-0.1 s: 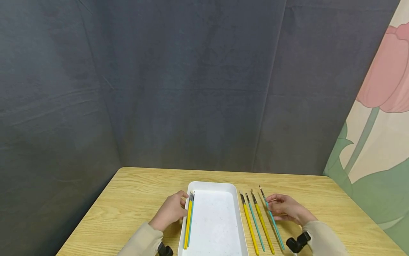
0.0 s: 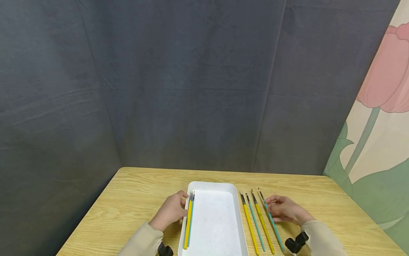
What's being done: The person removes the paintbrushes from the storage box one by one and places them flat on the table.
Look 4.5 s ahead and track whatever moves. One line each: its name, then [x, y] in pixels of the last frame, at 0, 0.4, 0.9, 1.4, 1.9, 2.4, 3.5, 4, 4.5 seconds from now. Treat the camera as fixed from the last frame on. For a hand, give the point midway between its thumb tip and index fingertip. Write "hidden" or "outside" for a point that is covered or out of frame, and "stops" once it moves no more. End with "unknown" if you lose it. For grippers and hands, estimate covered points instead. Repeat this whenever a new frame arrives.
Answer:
right hand: [270, 206] [270, 208] [268, 209] [268, 210] [268, 208] [258, 197] [200, 202] [197, 209] [196, 209]

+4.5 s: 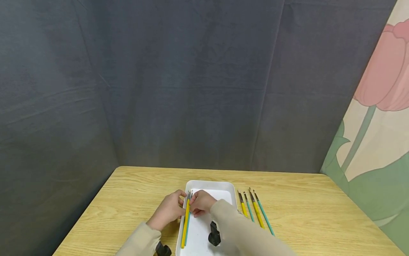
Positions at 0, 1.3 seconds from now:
teal paintbrush: [189, 222] [197, 220]

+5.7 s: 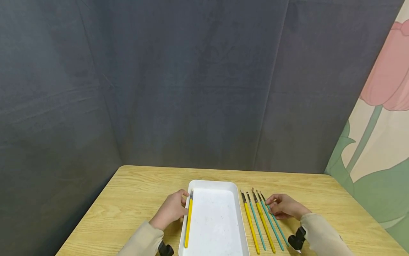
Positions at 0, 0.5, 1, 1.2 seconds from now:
right hand: [272, 208] [272, 208] [272, 204] [268, 200]

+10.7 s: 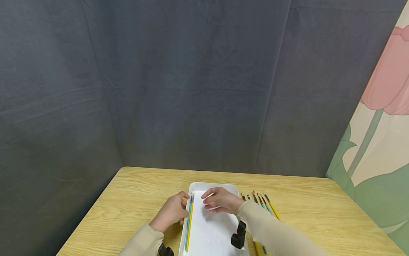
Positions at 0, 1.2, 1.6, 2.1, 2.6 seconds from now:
right hand: [208, 201] [196, 207] [199, 209] [199, 209] [199, 206]

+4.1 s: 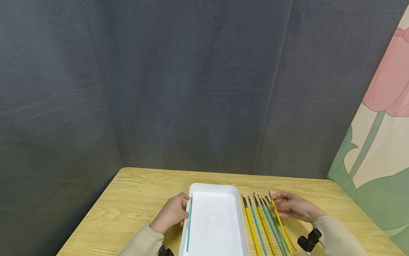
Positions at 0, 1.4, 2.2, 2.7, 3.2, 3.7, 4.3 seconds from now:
right hand: [277, 202] [280, 207] [280, 208] [280, 208] [280, 207] [271, 194] [226, 192]

